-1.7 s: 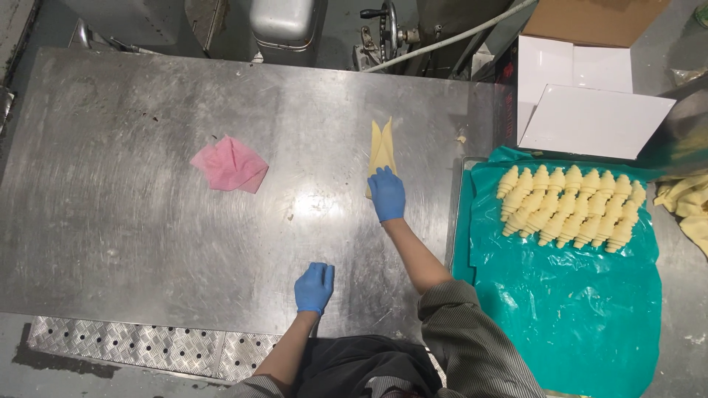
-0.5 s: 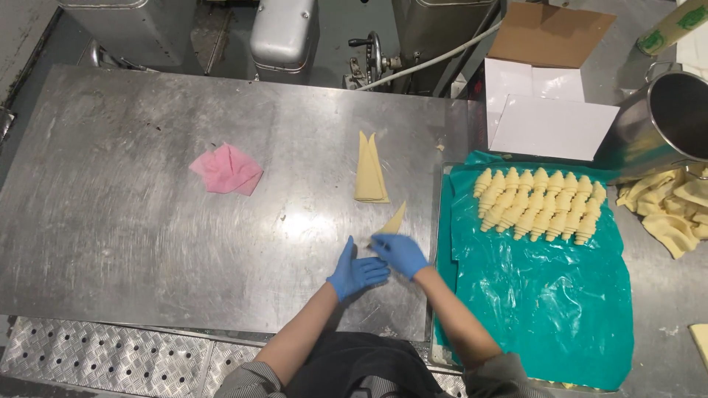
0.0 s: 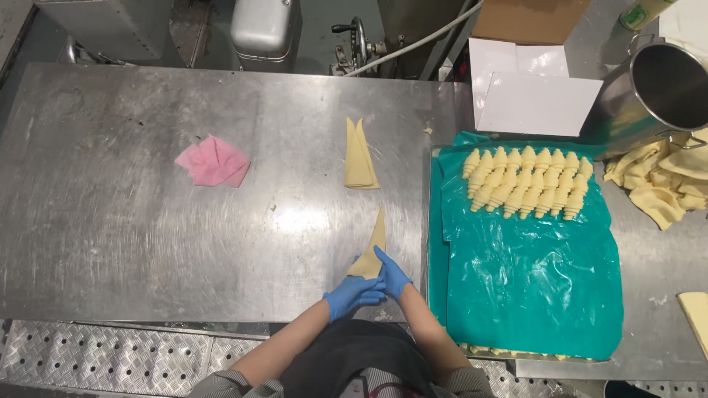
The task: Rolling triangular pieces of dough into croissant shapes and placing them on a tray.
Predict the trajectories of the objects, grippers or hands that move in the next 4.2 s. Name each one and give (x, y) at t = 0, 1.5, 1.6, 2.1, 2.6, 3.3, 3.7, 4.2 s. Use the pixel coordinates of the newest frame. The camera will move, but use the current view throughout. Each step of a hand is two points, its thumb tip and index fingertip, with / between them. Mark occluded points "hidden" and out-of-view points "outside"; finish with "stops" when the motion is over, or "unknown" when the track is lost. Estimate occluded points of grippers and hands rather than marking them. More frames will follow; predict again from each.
triangular croissant dough piece: (372, 254) (325, 240) (325, 240) (322, 242) (324, 232) (328, 236) (326, 235) (326, 227)
left hand: (374, 276)/(381, 278) (339, 282)/(340, 280) (339, 280)/(340, 279) (328, 284)/(329, 294) (333, 278)/(331, 273) (334, 304)/(335, 277) (337, 280)/(329, 254) (340, 274)/(334, 247)
right hand: (375, 250)/(361, 254) (309, 170)/(308, 174) (306, 170)/(308, 172) (321, 197)/(322, 181) (336, 277)/(337, 270) (347, 296)/(341, 273) (340, 280)/(336, 254) (338, 264)/(334, 240)

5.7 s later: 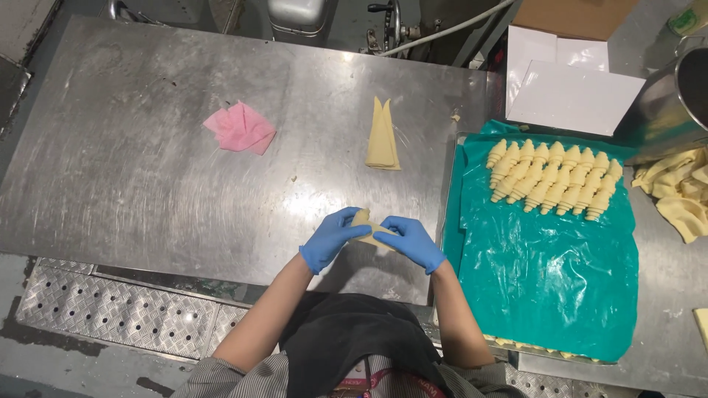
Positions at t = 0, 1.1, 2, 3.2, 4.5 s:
triangular croissant dough piece: (366, 229) (391, 246) (396, 241) (406, 234) (625, 209)
left hand: (367, 228)/(368, 215) (397, 248)/(400, 232) (400, 244)/(404, 232) (405, 237)/(409, 227) (368, 237)/(357, 241)
right hand: (376, 236)/(378, 238) (413, 249)/(416, 251) (413, 244)/(410, 243) (424, 241)/(421, 233) (617, 204)/(631, 211)

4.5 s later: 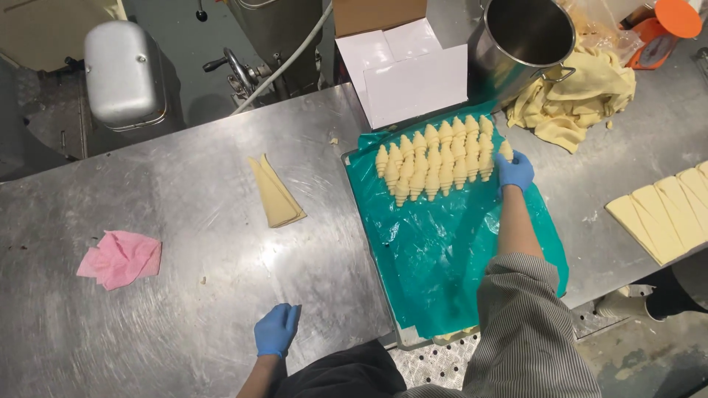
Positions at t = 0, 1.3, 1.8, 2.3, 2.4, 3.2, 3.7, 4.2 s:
triangular croissant dough piece: (278, 198) (278, 198) (278, 198) (276, 186) (276, 187) (308, 167) (336, 323) (300, 308)
left hand: (298, 306)/(290, 316) (297, 309)/(290, 319) (299, 308)/(291, 318) (297, 307)/(289, 317) (297, 308)/(289, 318) (294, 297)/(293, 309) (321, 327)/(328, 316) (311, 340)/(312, 331)
right hand: (496, 154)/(510, 153) (303, 217)/(297, 206) (267, 227)/(265, 220) (267, 223)/(265, 217) (268, 225)/(265, 214) (290, 178)/(292, 176) (323, 308)/(317, 320) (260, 307)/(261, 306)

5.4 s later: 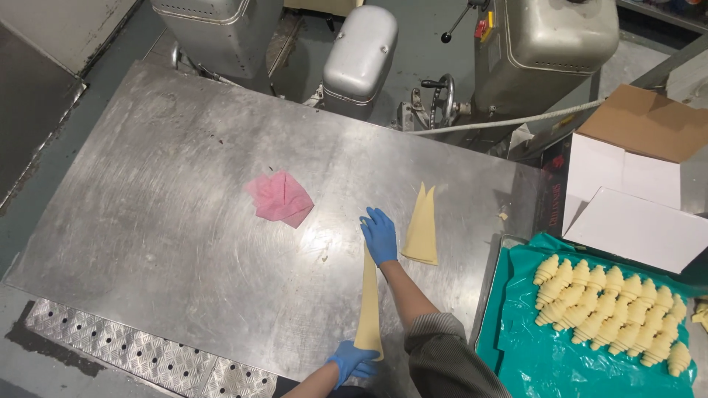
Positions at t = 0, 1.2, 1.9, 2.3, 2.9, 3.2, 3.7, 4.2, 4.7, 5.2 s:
triangular croissant dough piece: (370, 304) (377, 295) (375, 296) (375, 293) (373, 288) (373, 270) (375, 278) (380, 285) (382, 308) (381, 301)
left hand: (378, 352)/(375, 353) (373, 346)/(370, 339) (368, 366)/(371, 337) (372, 369)/(374, 336) (379, 355)/(379, 325) (381, 313)/(378, 286) (376, 321)/(379, 301) (384, 303)/(383, 293) (373, 353)/(376, 334) (382, 331)/(385, 316)
right hand: (363, 224)/(362, 215) (377, 346)/(380, 339) (381, 356)/(379, 331) (380, 358)/(378, 333) (397, 317)/(401, 295) (402, 313)/(405, 292) (402, 313)/(404, 293) (402, 316)/(407, 296) (385, 342)/(387, 323) (400, 324)/(403, 309)

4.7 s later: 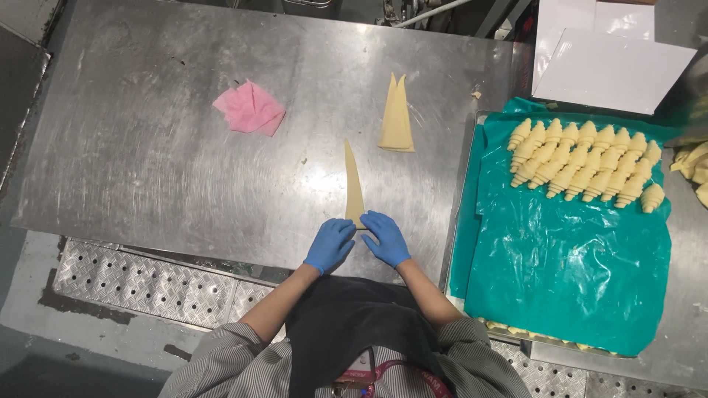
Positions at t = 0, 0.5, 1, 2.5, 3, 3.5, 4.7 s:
triangular croissant dough piece: (355, 201) (355, 198) (383, 227) (412, 248) (424, 244) (416, 242) (448, 233)
left hand: (353, 241)/(353, 224) (360, 225)/(361, 211) (372, 217)/(381, 208) (419, 247)/(427, 229) (432, 247)/(438, 231) (429, 248)/(431, 228) (439, 233)/(456, 227)
right hand: (365, 233)/(364, 215) (377, 216)/(378, 202) (385, 229)/(379, 226) (440, 251)/(440, 247) (441, 251)/(444, 239) (448, 250)/(450, 241) (459, 243)/(464, 230)

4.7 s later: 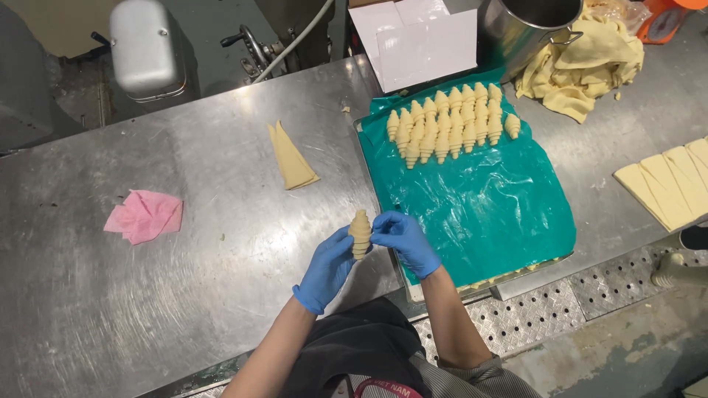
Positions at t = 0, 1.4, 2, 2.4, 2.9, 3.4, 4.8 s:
triangular croissant dough piece: (360, 234) (424, 171) stops
triangular croissant dough piece: (292, 161) (292, 161) (292, 161) (292, 161) (292, 161) (292, 161) (294, 176)
left hand: (348, 238)/(363, 226) (321, 228)/(317, 232) (322, 228)/(317, 233) (323, 229)/(319, 234) (322, 237)/(318, 243) (322, 238)/(318, 245) (270, 244)/(274, 236)
right hand: (373, 238)/(373, 225) (510, 126)/(523, 130) (511, 125)/(517, 125) (513, 126)/(518, 129) (341, 165)/(340, 155) (286, 186)/(286, 180) (290, 183)/(294, 176)

